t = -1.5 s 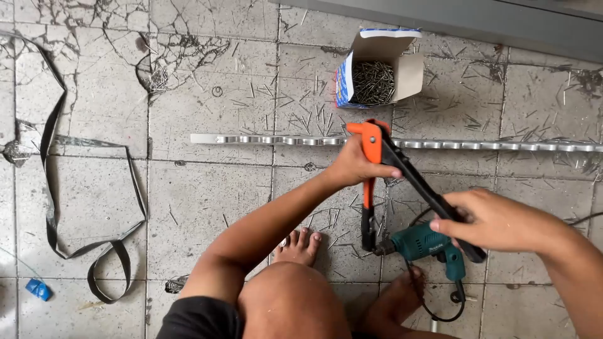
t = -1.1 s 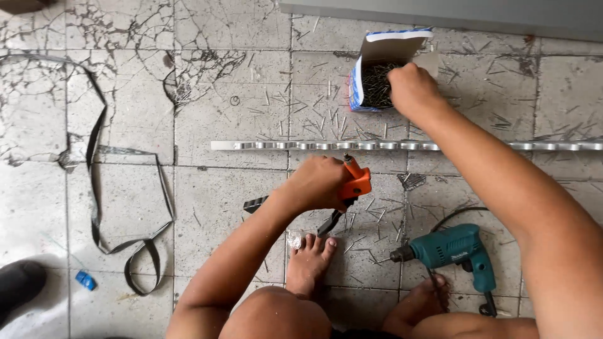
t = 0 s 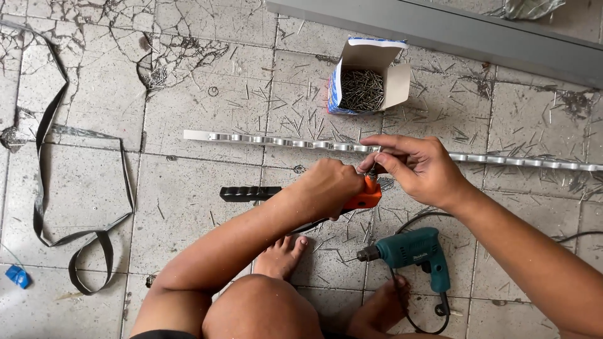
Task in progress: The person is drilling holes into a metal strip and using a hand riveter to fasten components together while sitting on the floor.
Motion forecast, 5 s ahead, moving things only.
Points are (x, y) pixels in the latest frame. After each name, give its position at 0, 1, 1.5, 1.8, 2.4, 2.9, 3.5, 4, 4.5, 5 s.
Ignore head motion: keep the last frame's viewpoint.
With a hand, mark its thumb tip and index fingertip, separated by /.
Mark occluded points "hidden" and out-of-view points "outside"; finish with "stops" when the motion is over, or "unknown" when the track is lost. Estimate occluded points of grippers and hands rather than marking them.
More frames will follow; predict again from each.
orange and black hand riveter: (316, 196) (376, 160) (343, 163) (357, 179) (357, 177) (387, 177) (376, 181) (376, 182) (376, 178) (373, 184)
small silver rivet: (377, 153) (373, 116) hidden hidden hidden hidden hidden hidden hidden hidden
left hand: (331, 212)/(345, 187) (383, 171)/(366, 149) (353, 152)/(344, 151) (353, 183)/(346, 173) (350, 178)/(349, 176) (366, 178)/(368, 180) (359, 147)/(377, 168) (351, 145)/(370, 164) stops
right hand: (379, 156)/(362, 141) (354, 211)/(358, 205) (338, 201)/(344, 207) (352, 202)/(365, 217) (365, 193)/(371, 210) (389, 193)/(401, 215) (379, 219)/(394, 224) (376, 223)/(396, 227) (381, 223)/(396, 225) (374, 230)/(389, 231)

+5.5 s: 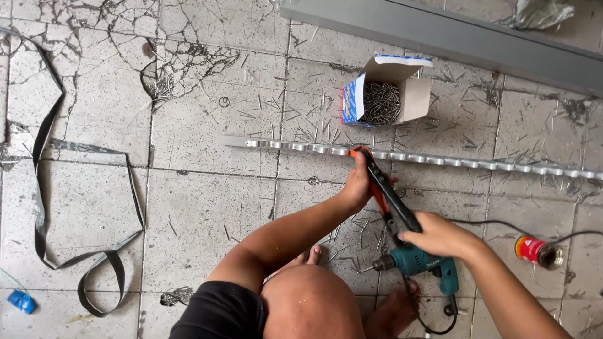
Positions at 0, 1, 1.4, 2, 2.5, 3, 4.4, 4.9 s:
orange and black hand riveter: (383, 188) (379, 181) (383, 185) (389, 189) (386, 193) (378, 184) (415, 204) (415, 192)
left hand: (356, 150)/(376, 172) (357, 147)/(379, 169) (355, 146)/(377, 167) (356, 147)/(380, 166) (362, 146)/(381, 166) (354, 144)/(379, 164) (360, 187)/(350, 190) (328, 147)/(322, 136)
right hand: (404, 236)/(413, 240) (378, 224)/(390, 227) (378, 223)/(392, 230) (401, 229)/(409, 222) (395, 238)/(414, 242) (384, 209)/(398, 221) (440, 217)/(446, 204) (440, 214)/(453, 207)

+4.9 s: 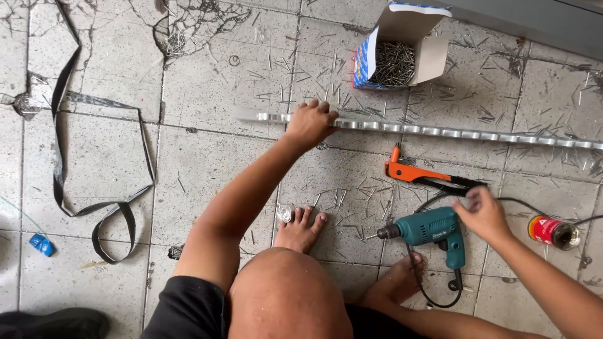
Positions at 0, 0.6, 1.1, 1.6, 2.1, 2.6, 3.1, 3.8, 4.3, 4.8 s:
teal electric drill: (432, 229) (414, 218) (407, 138) (369, 115) (362, 130) (351, 138) (348, 132) (338, 133) (337, 134) (343, 140)
long wavy metal strip: (429, 131) (420, 134) (415, 134) (411, 133) (415, 135) stops
left hand: (337, 127)/(333, 116) (334, 135)/(329, 122) (331, 137)/(325, 126) (331, 136)/(325, 126) (334, 140)/(326, 125) (332, 138)/(324, 124) stops
right hand: (454, 202)/(469, 196) (434, 234)/(430, 224) (450, 178)/(464, 129) (429, 171)/(426, 125) (414, 161)/(394, 116) (413, 164)/(387, 119) (408, 152)/(386, 110) (408, 157)/(388, 111) (407, 158)/(386, 114) (412, 155)/(383, 112)

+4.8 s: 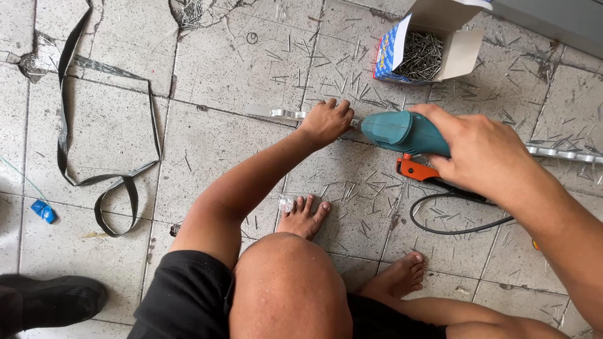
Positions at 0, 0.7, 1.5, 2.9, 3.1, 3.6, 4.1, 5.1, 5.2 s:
orange and black hand riveter: (436, 177) (436, 177) (436, 177) (436, 177) (450, 180) (451, 187) (451, 187) (406, 182) (405, 188)
teal electric drill: (405, 133) (399, 134) (403, 131) hidden (426, 213) stops
long wavy metal strip: (438, 137) (438, 135) (438, 134) (474, 140) stops
left hand: (350, 127)/(344, 114) (345, 123)/(343, 112) (347, 120)/(344, 109) (373, 148)/(375, 123) (394, 185)/(399, 165) (403, 196)/(396, 189) (443, 167)/(422, 152) (392, 196)/(385, 169) (393, 193)/(385, 166)

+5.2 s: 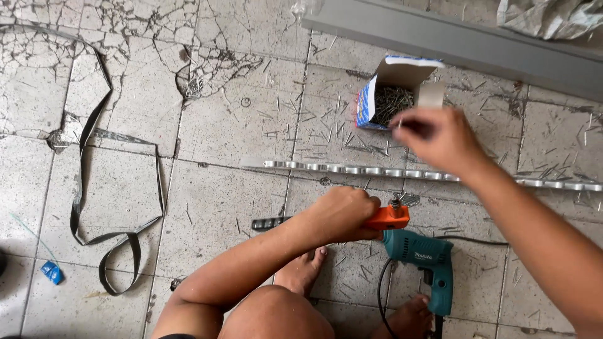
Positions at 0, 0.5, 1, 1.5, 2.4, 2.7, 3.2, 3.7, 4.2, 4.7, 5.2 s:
orange and black hand riveter: (341, 221) (346, 236) (342, 238) (343, 240) (386, 189) (343, 205) (341, 206) (410, 176) (376, 166) (370, 187) (370, 189)
small silver rivet: (399, 124) (404, 195) (415, 193) (405, 190) (388, 153) (463, 181) (414, 179) (424, 160) hidden hidden hidden
left hand: (376, 235)/(366, 212) (380, 237)/(372, 214) (383, 236)/(373, 217) (385, 232)/(375, 215) (388, 189)/(373, 174) (363, 197)/(364, 192) (358, 203)/(362, 195) (418, 188)/(397, 168) (370, 159)/(364, 172) (337, 173)/(335, 165) (337, 174)/(335, 168)
right hand: (403, 134)/(396, 125) (404, 199)/(393, 183) (414, 199)/(405, 177) (409, 199)/(398, 177) (384, 217)/(381, 217) (446, 192)/(447, 174) (414, 184)/(408, 168) (360, 216)/(368, 195) (381, 199)/(382, 214) (387, 201)/(390, 229) (386, 202)/(391, 225)

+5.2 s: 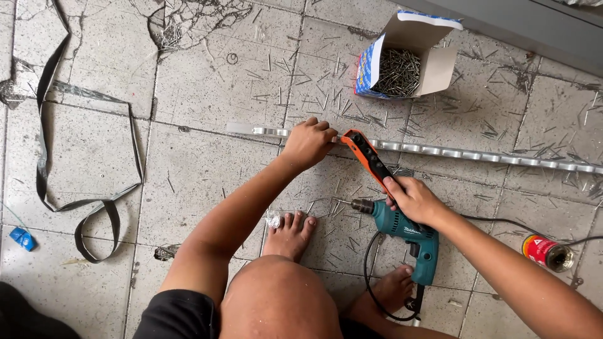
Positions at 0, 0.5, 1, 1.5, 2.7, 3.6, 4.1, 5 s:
long wavy metal strip: (419, 149) (433, 159) stops
left hand: (332, 142)/(330, 136) (366, 164)/(372, 169) (335, 143)/(373, 164) (330, 144)/(370, 161) (333, 146)/(371, 164) (334, 137)/(371, 160) stops
right hand: (385, 178)/(387, 201) (386, 192)/(398, 199) (393, 218)/(404, 202) (402, 214)/(407, 201) (391, 212)/(403, 195) (396, 207)/(404, 208) (389, 209)/(401, 207) (400, 215)/(406, 210)

